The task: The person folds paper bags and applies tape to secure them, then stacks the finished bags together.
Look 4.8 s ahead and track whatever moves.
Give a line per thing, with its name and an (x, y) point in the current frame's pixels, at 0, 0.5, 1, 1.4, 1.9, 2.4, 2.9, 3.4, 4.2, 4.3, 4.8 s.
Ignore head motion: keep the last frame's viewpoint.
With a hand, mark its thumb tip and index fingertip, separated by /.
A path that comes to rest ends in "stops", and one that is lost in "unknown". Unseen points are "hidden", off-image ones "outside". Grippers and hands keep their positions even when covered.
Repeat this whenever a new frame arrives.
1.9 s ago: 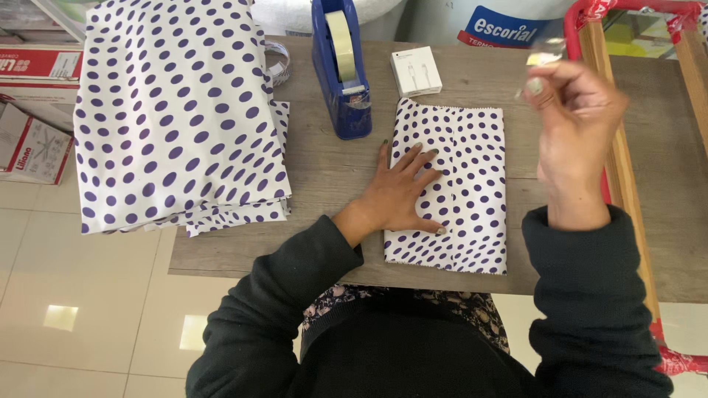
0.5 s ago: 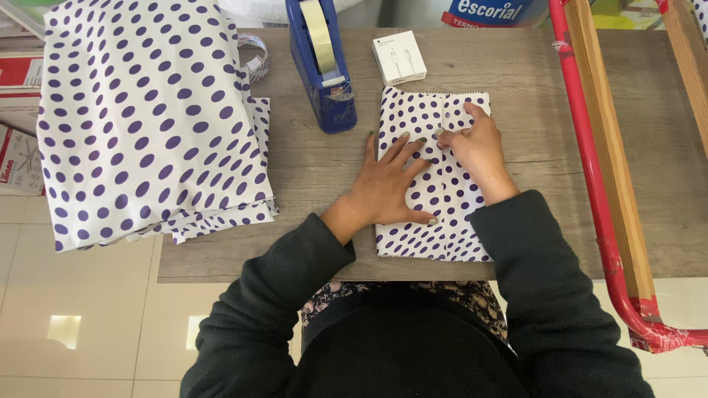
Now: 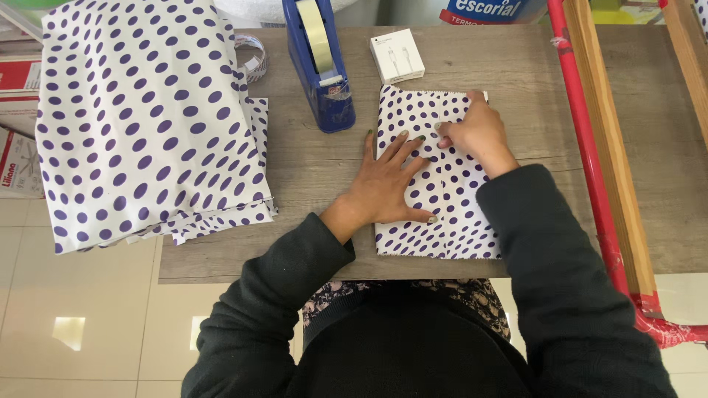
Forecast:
piece of clear tape: hidden hidden hidden hidden hidden hidden (332, 79) (334, 91) (338, 95) (341, 99) (500, 164)
left hand: (435, 219)/(427, 166) (435, 219)/(426, 167) (438, 221)/(425, 166) (437, 221)/(421, 167) (436, 223)/(421, 168) (435, 218)/(433, 146) (436, 216)/(426, 152) (439, 208)/(426, 157) (438, 206)/(424, 174) (437, 207)/(423, 179) (438, 227)/(431, 160)
right hand: (447, 126)/(474, 97) (444, 127)/(468, 96) (441, 130)/(471, 95) (440, 134)/(465, 94) (447, 121)/(474, 81) (326, 43)/(345, 64) (335, 59)/(333, 69) (334, 88)/(331, 103) (339, 93)/(333, 109) (344, 95)/(340, 111) (496, 167)/(497, 156)

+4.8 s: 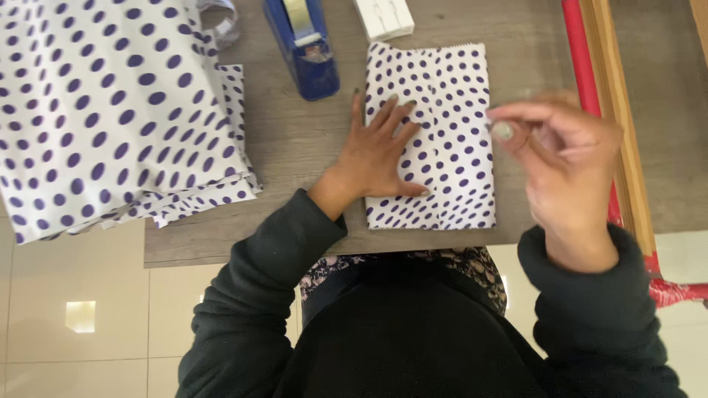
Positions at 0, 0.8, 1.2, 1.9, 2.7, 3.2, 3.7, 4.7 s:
piece of clear tape: (490, 124) (435, 181) (435, 174) (459, 163) (435, 177) stops
left hand: (429, 196)/(421, 126) (430, 192)/(418, 131) (438, 166)/(415, 133) (433, 169)/(413, 134) (439, 200)/(414, 134) (437, 202)/(434, 131) (433, 205)/(436, 160) (433, 211)/(436, 160)
right hand: (486, 128)/(487, 115) (440, 183)/(436, 169) (440, 185)/(440, 170) (464, 173)/(461, 158) (441, 166)/(461, 138) (441, 168)/(458, 133) (442, 170)/(453, 133) (432, 192)/(460, 152)

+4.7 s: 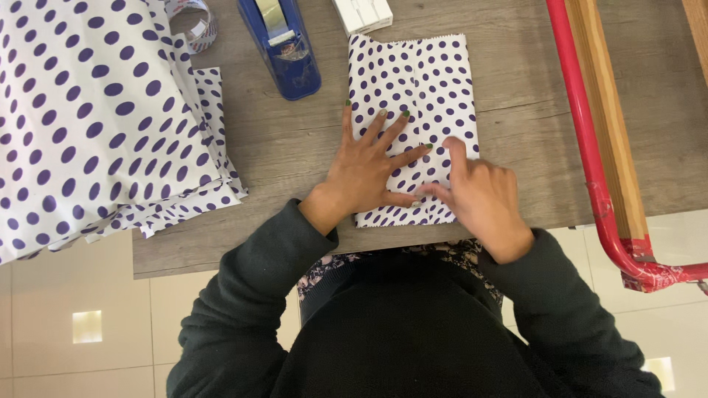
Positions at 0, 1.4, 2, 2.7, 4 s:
white paper bag with purple polka dots: (414, 130) (414, 130) (416, 124) (418, 147) (405, 111)
left hand: (424, 204)/(425, 151) (410, 213)/(409, 189) (393, 235)/(395, 227) (390, 254)/(389, 255) (379, 207)/(377, 203)
right hand: (421, 184)/(448, 142) (452, 231)/(450, 188) (449, 234)/(450, 220) (471, 243)/(460, 240) (467, 196)/(459, 191)

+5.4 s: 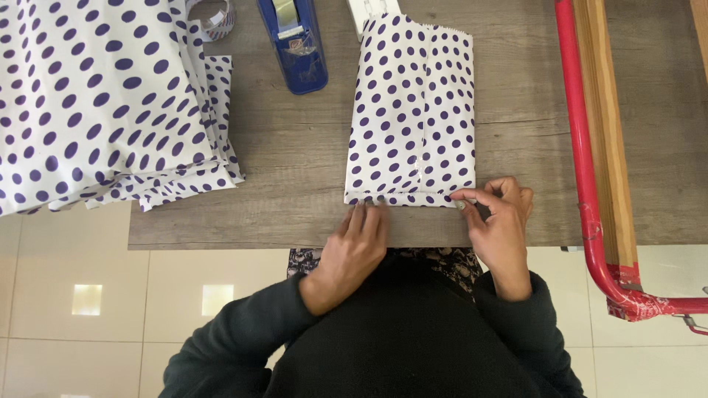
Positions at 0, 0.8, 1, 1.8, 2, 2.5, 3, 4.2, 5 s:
piece of clear tape: hidden hidden hidden hidden hidden hidden hidden (285, 21) (311, 50)
left hand: (375, 218)/(379, 212) (416, 248)/(399, 209) (417, 248)/(400, 205) (403, 252)/(403, 203) (402, 252)/(402, 201) (407, 245)/(409, 194) (383, 216)/(405, 192) (392, 222)/(394, 201) (392, 221)/(399, 205)
right hand: (459, 203)/(455, 199) (418, 222)/(409, 209) (432, 229)/(428, 211) (437, 228)/(443, 204) (438, 229)/(450, 203) (439, 228)/(450, 202) (431, 215)/(447, 199) outside (305, 38)/(319, 15)

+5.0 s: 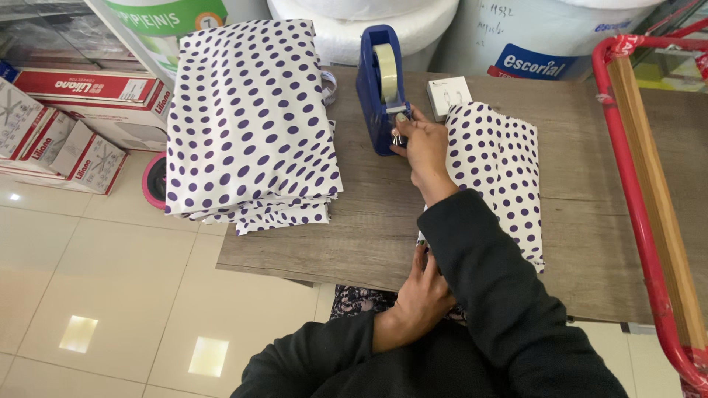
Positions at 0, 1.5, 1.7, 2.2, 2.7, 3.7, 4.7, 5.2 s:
piece of clear tape: (398, 128) (476, 252) (476, 254) (473, 254) (477, 252) (481, 257) hidden hidden
left hand: (455, 281)/(463, 267) (445, 269)/(457, 259) (449, 273)/(457, 261) (451, 281)/(467, 251) (446, 273)/(465, 250) (453, 292)/(467, 248) (463, 312)/(464, 260) (426, 258)/(427, 247)
right hand: (398, 119)/(408, 104) (484, 251)/(477, 254) (482, 253)/(480, 260) (478, 251)/(486, 261) (481, 248)/(495, 264) (497, 257)/(532, 253) (522, 264)/(553, 266) (543, 270)/(545, 270)

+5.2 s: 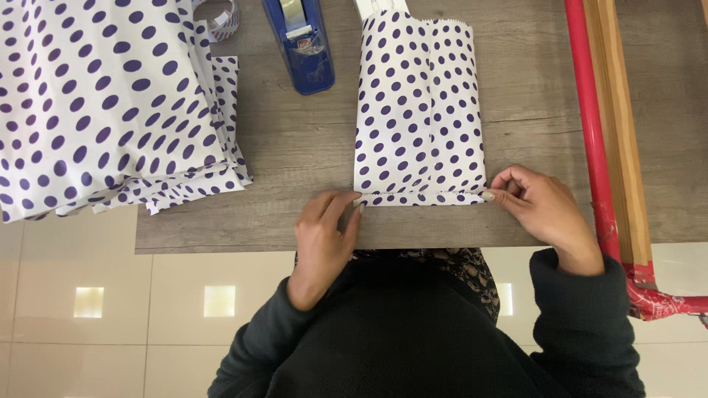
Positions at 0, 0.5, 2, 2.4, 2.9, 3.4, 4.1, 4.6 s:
white paper bag with purple polka dots: (419, 113) (419, 117) (455, 142) (465, 130) (556, 89) (411, 137) (363, 139) (358, 153)
small white cable box: (381, 7) (381, 7) (381, 7) (381, 7) (381, 7) (381, 7) outside outside
left hand: (358, 205)/(357, 193) (360, 202)/(355, 197) (362, 152)/(351, 119) (400, 151)/(400, 112) (492, 233)/(390, 94) (340, 141)/(334, 100) (296, 138)/(296, 112) (312, 137)/(317, 118)
right hand: (489, 196)/(492, 196) (478, 190)/(497, 192) (474, 221)/(514, 158) (444, 212)/(500, 139) (447, 183)/(487, 134) (488, 180)/(474, 117) (349, 4)/outside outside

